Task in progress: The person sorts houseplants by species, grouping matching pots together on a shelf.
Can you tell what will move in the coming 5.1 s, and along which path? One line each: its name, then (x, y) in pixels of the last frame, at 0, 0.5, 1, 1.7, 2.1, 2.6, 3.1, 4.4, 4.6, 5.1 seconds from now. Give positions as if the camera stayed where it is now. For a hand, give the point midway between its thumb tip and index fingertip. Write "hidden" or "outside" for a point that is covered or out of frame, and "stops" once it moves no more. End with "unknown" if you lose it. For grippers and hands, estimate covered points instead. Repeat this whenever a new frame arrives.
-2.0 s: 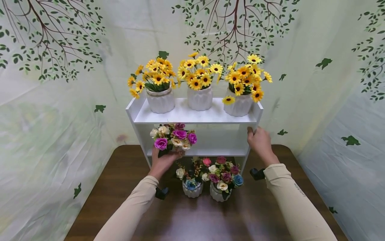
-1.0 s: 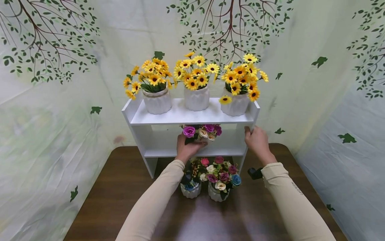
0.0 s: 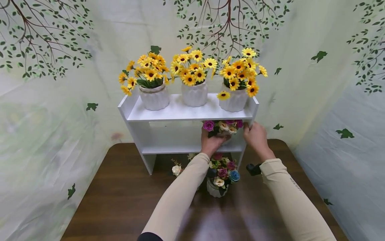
white pot of blue, cream and bright pink roses: (189, 177) (189, 177) (189, 177) (189, 177) (189, 177) (189, 177) (189, 178) (189, 177) (187, 178) (177, 175)
left hand: (208, 125) (220, 128) (207, 134) (171, 176) (176, 190) (173, 186) (182, 183) (186, 182) (184, 183) (174, 179)

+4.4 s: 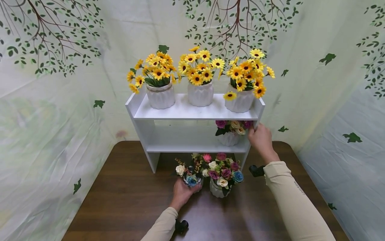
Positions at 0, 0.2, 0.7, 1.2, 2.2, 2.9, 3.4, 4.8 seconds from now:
white pot of blue, cream and bright pink roses: (193, 176) (191, 177) (181, 174) (178, 169) (181, 157) (188, 141) (193, 136) (196, 132)
left hand: (189, 181) (188, 182) (178, 178) (174, 175) (175, 161) (182, 145) (189, 138) (190, 129)

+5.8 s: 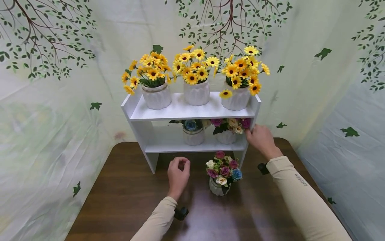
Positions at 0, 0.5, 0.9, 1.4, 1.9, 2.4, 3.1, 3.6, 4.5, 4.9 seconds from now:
white pot of mauve, cream and blue roses: (221, 175) (221, 175) (221, 175) (221, 175) (222, 174) (222, 175) (195, 177) (171, 172) (165, 146) (162, 141)
left hand: (183, 160) (198, 185) (200, 183) (207, 183) (212, 182) (213, 182) (189, 183) (168, 176) (163, 154) (160, 146)
right hand: (245, 132) (242, 131) (243, 124) (244, 126) stops

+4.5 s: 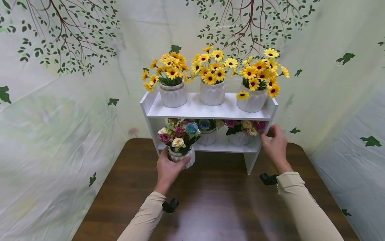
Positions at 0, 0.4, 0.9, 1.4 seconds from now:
white pot of mauve, cream and blue roses: (179, 143) (176, 138) (174, 132) (174, 129)
left hand: (176, 151) (173, 144) (172, 135) (170, 127)

